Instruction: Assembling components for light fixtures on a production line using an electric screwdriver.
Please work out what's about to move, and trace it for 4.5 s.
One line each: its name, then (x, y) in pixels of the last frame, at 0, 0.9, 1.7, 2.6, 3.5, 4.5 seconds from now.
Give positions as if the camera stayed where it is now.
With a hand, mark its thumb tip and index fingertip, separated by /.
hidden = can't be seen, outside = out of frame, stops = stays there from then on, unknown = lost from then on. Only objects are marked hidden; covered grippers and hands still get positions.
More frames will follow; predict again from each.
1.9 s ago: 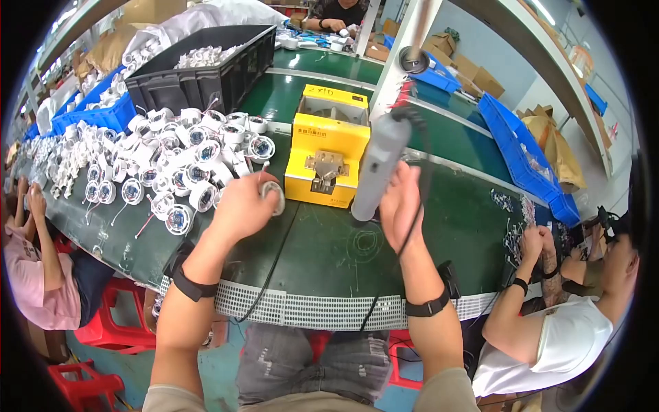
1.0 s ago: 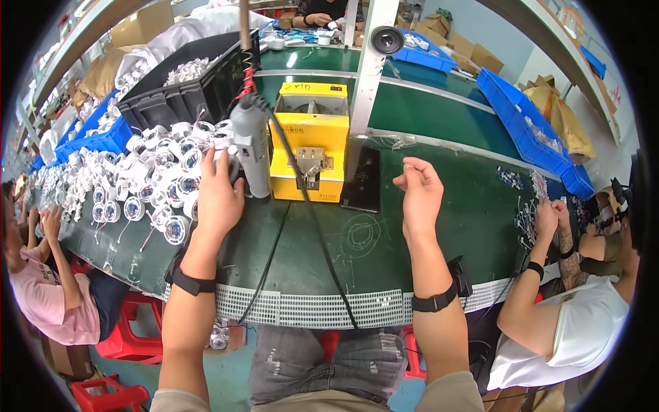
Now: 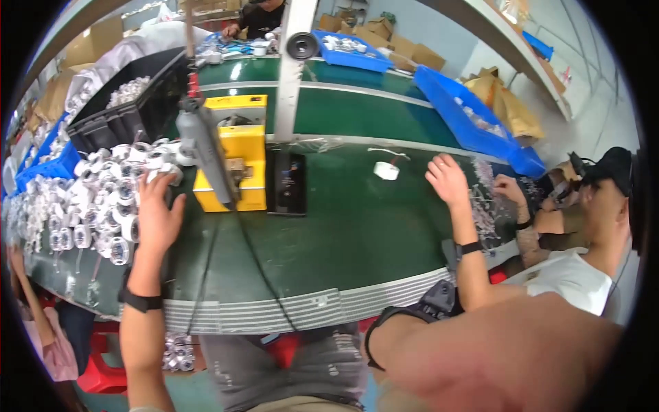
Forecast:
white round wired light housing: (386, 171) (386, 171) hidden (277, 243) (268, 248) (273, 235)
left hand: (186, 195)/(181, 173) (177, 201)/(174, 181) (190, 192)/(188, 180) (237, 237)/(259, 216) (231, 218)/(252, 217) (229, 216)/(247, 203)
right hand: (416, 282)/(407, 276) (474, 188)/(476, 185) (382, 143)/(392, 138) (254, 264)/(250, 216) (268, 254)/(269, 252) (278, 241)/(275, 227)

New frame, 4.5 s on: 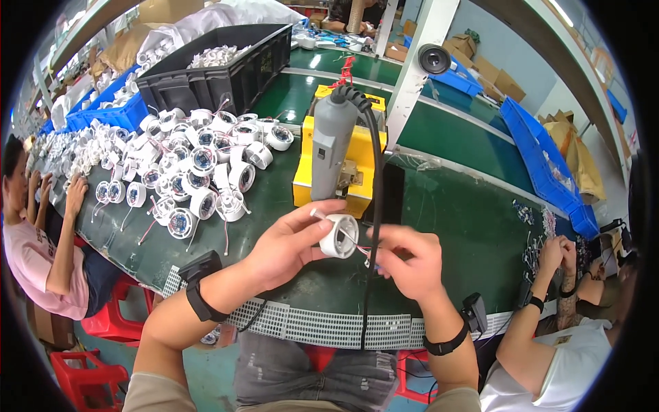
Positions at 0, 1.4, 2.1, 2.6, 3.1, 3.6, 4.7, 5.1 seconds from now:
gray electric screwdriver: (332, 144) (332, 144) (392, 117) (390, 145) (383, 160) (375, 175) (327, 154) (327, 154)
white round wired light housing: (339, 236) (363, 246) (383, 243) (376, 234) (373, 232) (372, 229) hidden hidden
left hand: (326, 219)/(345, 207) (347, 245)/(357, 226) (340, 239)/(347, 231) (335, 229)/(343, 223) (335, 229)/(343, 224) (335, 224)/(344, 221) (322, 241)/(315, 239) (327, 258)/(319, 256)
right hand: (370, 255)/(371, 239) (358, 210)/(379, 170) (389, 116)/(398, 97) (389, 151)/(386, 127) unknown

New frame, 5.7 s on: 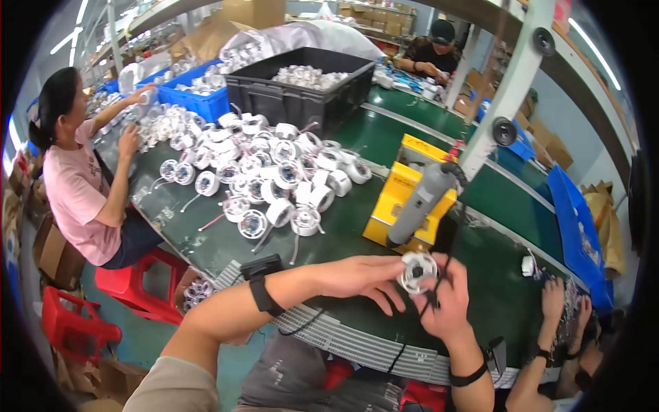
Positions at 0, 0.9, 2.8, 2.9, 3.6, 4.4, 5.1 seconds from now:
gray electric screwdriver: (421, 203) (421, 203) (421, 203) (421, 203) (488, 187) (466, 184) (456, 227)
white round wired light housing: (417, 272) (394, 279) (402, 281) (401, 282) (389, 270) (388, 267) (388, 265)
left hand: (402, 262)/(415, 267) (391, 271)/(411, 260) (404, 287)/(417, 255) (404, 285)/(415, 259) (392, 265)/(396, 259) stops
right hand: (416, 291)/(426, 282) (422, 289)/(420, 291) (405, 284)/(414, 267) (407, 283)/(416, 265) (466, 182)/(481, 161) (449, 180)/(460, 167) (443, 223)/(453, 202)

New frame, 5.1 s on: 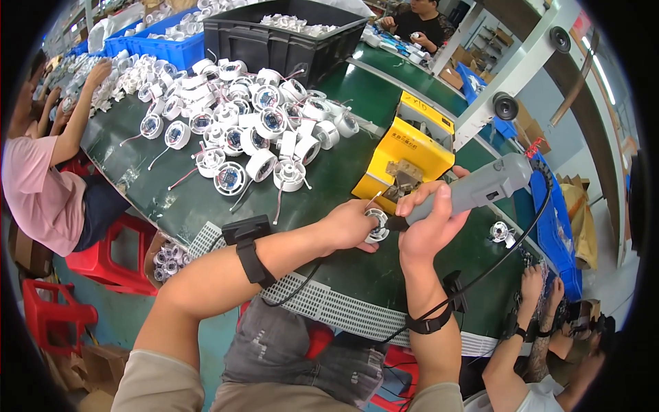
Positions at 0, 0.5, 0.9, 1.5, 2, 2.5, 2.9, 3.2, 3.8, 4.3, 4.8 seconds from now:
gray electric screwdriver: (468, 192) (463, 195) (426, 157) stops
white round wired light housing: (375, 225) (374, 223) (327, 146) hidden hidden hidden hidden hidden hidden hidden hidden
white round wired light housing: (498, 232) (498, 232) (498, 232) (474, 232) (438, 256) (390, 246) (381, 246) (377, 249) (377, 243) (372, 248) (371, 250)
left hand: (378, 220)/(384, 219) (379, 220)/(384, 218) (326, 152)/(319, 126) (346, 186)/(359, 183) (372, 250)/(391, 244) (391, 243)/(406, 229) (387, 229)/(402, 231) (391, 224)/(399, 240) (396, 210)/(398, 239) (394, 214)/(385, 239) (391, 225)/(388, 239)
right hand: (446, 186)/(454, 165) (432, 190)/(441, 172) (483, 196)/(486, 193) (465, 236)/(482, 226) (424, 266)/(449, 239) (405, 252)/(410, 223) (407, 255)/(398, 244) (413, 259)/(401, 254) (412, 257)/(412, 257) (377, 271)/(388, 274) (375, 271)/(386, 277)

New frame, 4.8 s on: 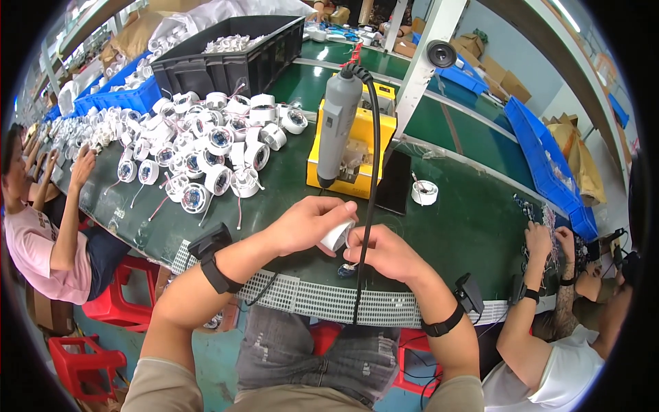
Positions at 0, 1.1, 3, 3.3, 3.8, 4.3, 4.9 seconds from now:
gray electric screwdriver: (337, 127) (337, 127) (412, 107) (406, 103) (404, 105) (401, 148) (390, 151)
white round wired light housing: (336, 236) (337, 209) (338, 214) (339, 215) (335, 209) stops
left hand: (349, 206)/(354, 222) (339, 185)/(356, 189) (344, 210)/(351, 206) (345, 210)/(352, 205) (341, 206)/(348, 200) stops
right hand: (343, 256)/(358, 260) (372, 221)/(368, 211) (379, 116)/(402, 90) (388, 105)/(407, 85) (380, 111)/(392, 97) (375, 154)/(387, 130) (359, 165)/(369, 144)

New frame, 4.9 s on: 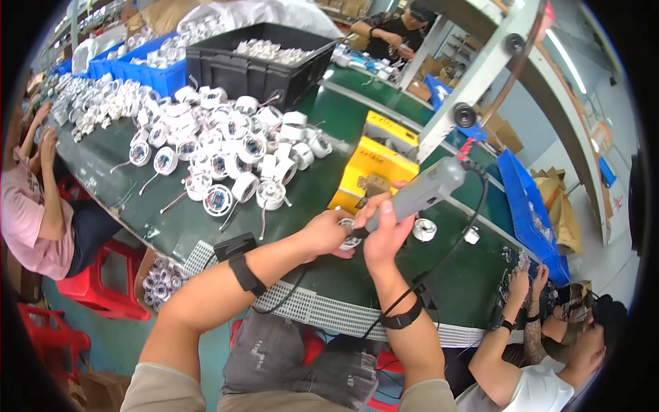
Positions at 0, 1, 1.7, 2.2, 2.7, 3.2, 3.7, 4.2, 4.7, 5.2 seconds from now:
gray electric screwdriver: (417, 195) (387, 168) stops
white round wired light housing: (424, 230) (398, 245) (366, 246) (363, 243) (369, 250) (359, 247) (360, 250) (366, 236) (373, 245) (375, 248)
left hand: (350, 228)/(358, 225) (381, 239)/(384, 239) (375, 254)/(382, 236) (364, 218)/(375, 230) (373, 253)/(379, 240) (360, 216)/(374, 238) (364, 220)/(375, 238) (366, 216)/(380, 217) (374, 228)/(387, 225) (374, 232)/(387, 218)
right hand: (388, 201)/(397, 183) (393, 252)/(405, 240) (382, 250)/(377, 238) (384, 258)/(383, 259) (402, 239)/(398, 246) (371, 266)/(379, 265) (373, 262)/(381, 262) (386, 253)/(389, 245) (378, 252)/(380, 241) (377, 249)/(399, 226)

